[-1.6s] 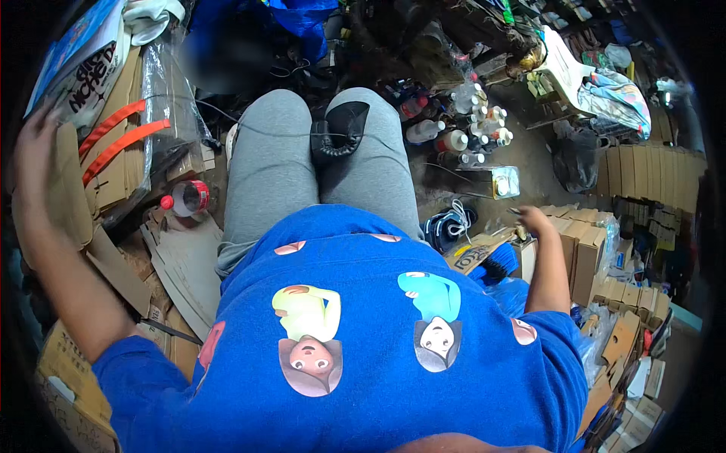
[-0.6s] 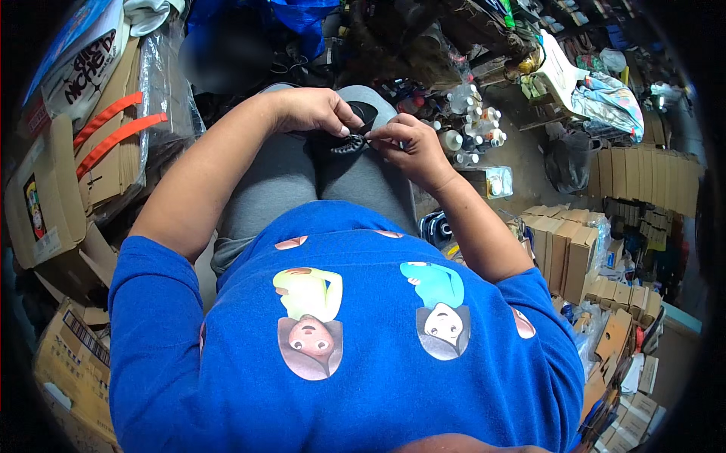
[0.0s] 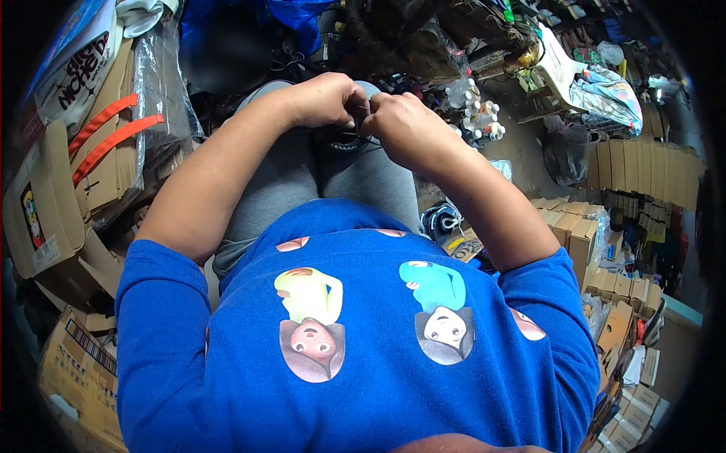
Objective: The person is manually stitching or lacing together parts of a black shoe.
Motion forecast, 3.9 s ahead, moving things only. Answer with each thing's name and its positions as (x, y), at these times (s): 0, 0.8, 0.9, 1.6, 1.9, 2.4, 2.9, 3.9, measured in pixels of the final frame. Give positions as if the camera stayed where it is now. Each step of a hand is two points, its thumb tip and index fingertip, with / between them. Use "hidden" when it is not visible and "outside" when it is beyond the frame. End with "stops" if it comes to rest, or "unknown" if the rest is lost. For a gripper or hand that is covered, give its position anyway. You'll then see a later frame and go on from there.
long black stitching thread: (358, 125) (372, 119) (373, 132) (402, 159) (406, 175) (392, 148) (393, 151) (380, 140)
silver sewing needle: hidden hidden hidden (366, 120) (379, 135) (376, 132) (374, 129) (366, 131)
left hand: (347, 131)/(364, 117) (315, 54)/(318, 83) (317, 52)/(306, 82) (350, 117)/(351, 100) (372, 130)/(362, 121) (361, 119)/(367, 114) (352, 123)/(369, 117) (355, 120)/(370, 117)
right hand: (381, 130)/(369, 132) (436, 89)/(419, 99) (437, 99)/(432, 129) (384, 129)/(390, 129) (387, 151)/(396, 154) (416, 150)/(410, 145) (399, 139)/(384, 129) (392, 145)/(377, 132)

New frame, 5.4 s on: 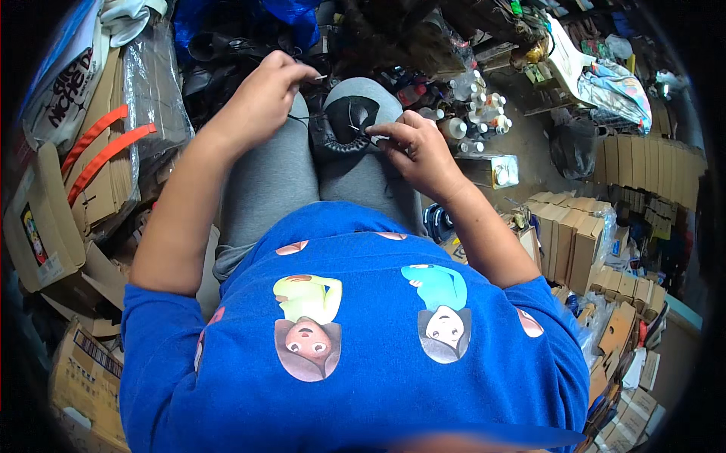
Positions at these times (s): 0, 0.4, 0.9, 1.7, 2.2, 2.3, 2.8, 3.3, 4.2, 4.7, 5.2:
long black stitching thread: (372, 142) (367, 143) (379, 143) (376, 143) (370, 139) (369, 139) (369, 131) (386, 135) (371, 127) (379, 129) (372, 132)
silver sewing needle: (321, 77) (340, 134) (348, 131) (347, 130) (344, 131) (346, 129) (342, 126) hidden hidden (246, 148) hidden
left hand: (297, 91)/(313, 76) (315, 135)/(323, 125) (318, 133)/(334, 123) (333, 130)/(345, 125) (330, 137)/(337, 120) (334, 135)/(338, 121) (324, 129)/(315, 121) (339, 129)/(339, 123) (221, 139)/(221, 139) (231, 159)/(231, 151) unknown
right hand: (386, 151)/(372, 134) (382, 158)/(369, 137) (393, 139)/(372, 131) (384, 141)/(366, 129) (374, 141)/(364, 124) (374, 139)/(364, 123) (380, 126)/(384, 125) (412, 115)/(415, 111) (467, 104)/(464, 107) (420, 145)/(413, 130) (540, 181)/(535, 169)

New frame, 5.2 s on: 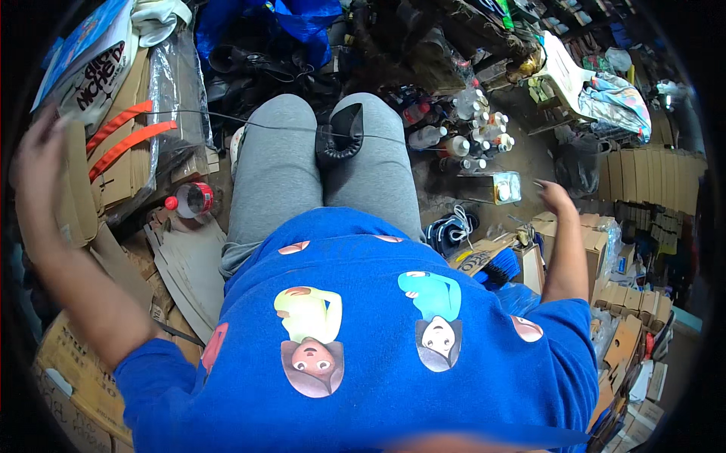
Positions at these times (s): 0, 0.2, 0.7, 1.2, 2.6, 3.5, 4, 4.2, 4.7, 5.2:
black leather shoe: (339, 134) (339, 134) (344, 139) (348, 140) (345, 131) (361, 139) (344, 146) (355, 150) (349, 142) (349, 142)
long black stitching thread: (372, 137) (381, 142) (385, 143) (377, 148) (387, 142) (391, 163) (368, 149) (396, 140) (398, 175) (397, 176)
silver sewing needle: hidden hidden (367, 137) (363, 141) hidden hidden (369, 140) (378, 147) (372, 140) (375, 142)
left hand: (65, 100)/(63, 91) (304, 133)/(319, 104) (355, 136)/(355, 126) (348, 141)/(367, 132) (285, 67)/(292, 88) (339, 170)/(341, 150) (361, 131)/(361, 120) (370, 143)/(365, 132) (359, 132)/(367, 128) (351, 133)/(368, 130)
right hand: (540, 194)/(535, 183) (440, 147)/(431, 133) (382, 138)/(374, 130) (387, 149)/(374, 141) (438, 107)/(432, 128) (367, 137)/(379, 143) (367, 152)/(382, 162) (381, 167)/(392, 175) (400, 159)/(386, 144) (395, 154)/(384, 143)

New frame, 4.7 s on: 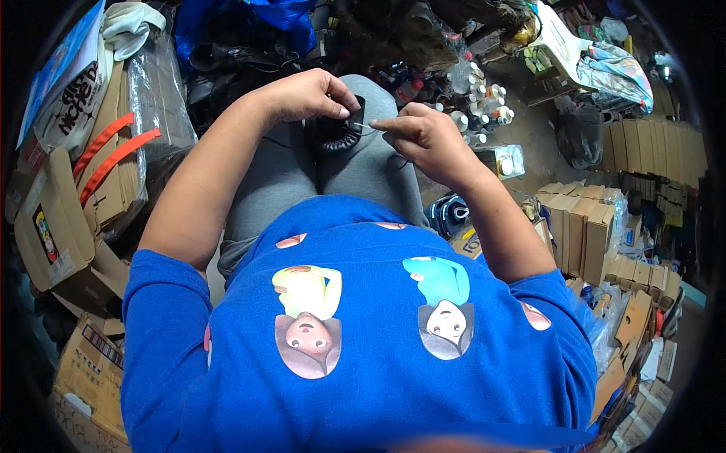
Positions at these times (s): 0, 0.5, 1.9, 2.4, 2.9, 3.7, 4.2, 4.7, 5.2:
long black stitching thread: (392, 159) (391, 160) (365, 141) (370, 133) (371, 132) (361, 127) (353, 127) (374, 133) (367, 119)
silver sewing needle: (362, 125) (365, 126) (347, 124) (350, 125) (351, 126) hidden hidden hidden hidden
silver sewing needle: hidden hidden (324, 134) (337, 124) (338, 125) hidden hidden hidden hidden
left hand: (347, 117)/(356, 112) (339, 119)/(357, 113) (305, 139)/(312, 131) (313, 131)/(329, 122) (316, 133)/(331, 124) (330, 132)/(330, 121) (329, 127)/(329, 117) stops
right hand: (393, 142)/(377, 127) (388, 137)/(375, 126) (380, 150)/(361, 132) (386, 133)/(364, 125) (382, 130)/(363, 123) (365, 132)/(355, 118) (358, 126)/(364, 123) (398, 154)/(400, 150) (392, 113)/(394, 111)

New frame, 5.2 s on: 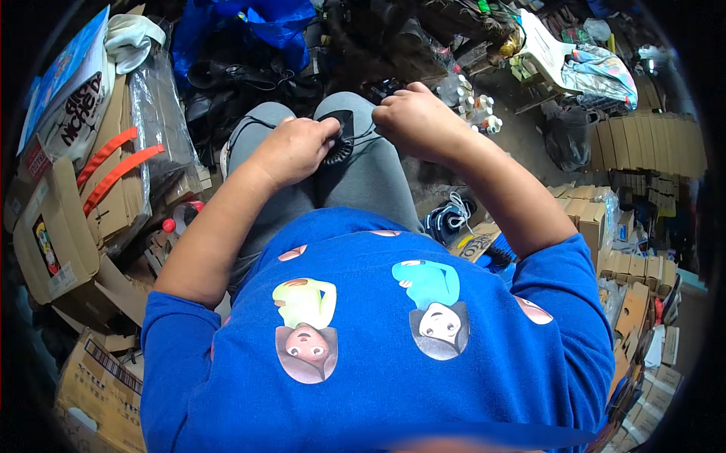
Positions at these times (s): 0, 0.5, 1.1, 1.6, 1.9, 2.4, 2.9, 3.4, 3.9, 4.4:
long black stitching thread: (365, 135) (343, 137) (368, 136) (370, 140) (357, 142) (366, 137) (367, 139) (365, 151) (359, 153) (348, 135)
left hand: (330, 141)/(330, 135) (318, 149)/(324, 143) (337, 154)/(331, 161) unknown
right hand: (388, 128)/(390, 126) (369, 140)/(363, 138) (366, 82)/(348, 94) (507, 161)/(506, 149) (369, 147)/(366, 146) (390, 121)/(379, 115) (370, 131)/(364, 126) (379, 156)/(364, 146) (381, 150)/(367, 149) (368, 131)/(362, 133)

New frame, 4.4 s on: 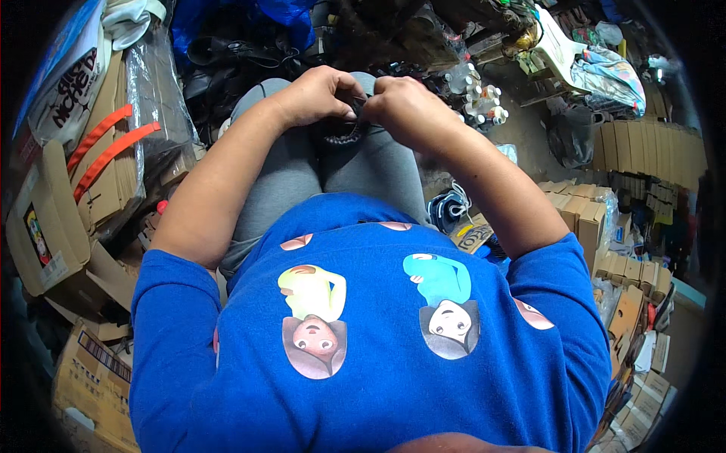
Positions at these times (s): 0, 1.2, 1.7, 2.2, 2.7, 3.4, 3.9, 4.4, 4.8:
long black stitching thread: (357, 117) (382, 112) (384, 126) (385, 142) (290, 164) (374, 141) stops
left hand: (349, 119)/(360, 105) (283, 54)/(276, 92) (326, 152)/(328, 131) (335, 152)/(338, 134) (365, 121)/(363, 107) (353, 118)/(362, 111) stops
right hand: (379, 114)/(372, 115) (439, 92)/(438, 122) (364, 115)/(355, 79) (363, 119)/(373, 128) (367, 139)/(375, 146) (397, 142)/(384, 131) (392, 138)/(381, 129) (390, 141)/(378, 131) (390, 140)/(376, 132)

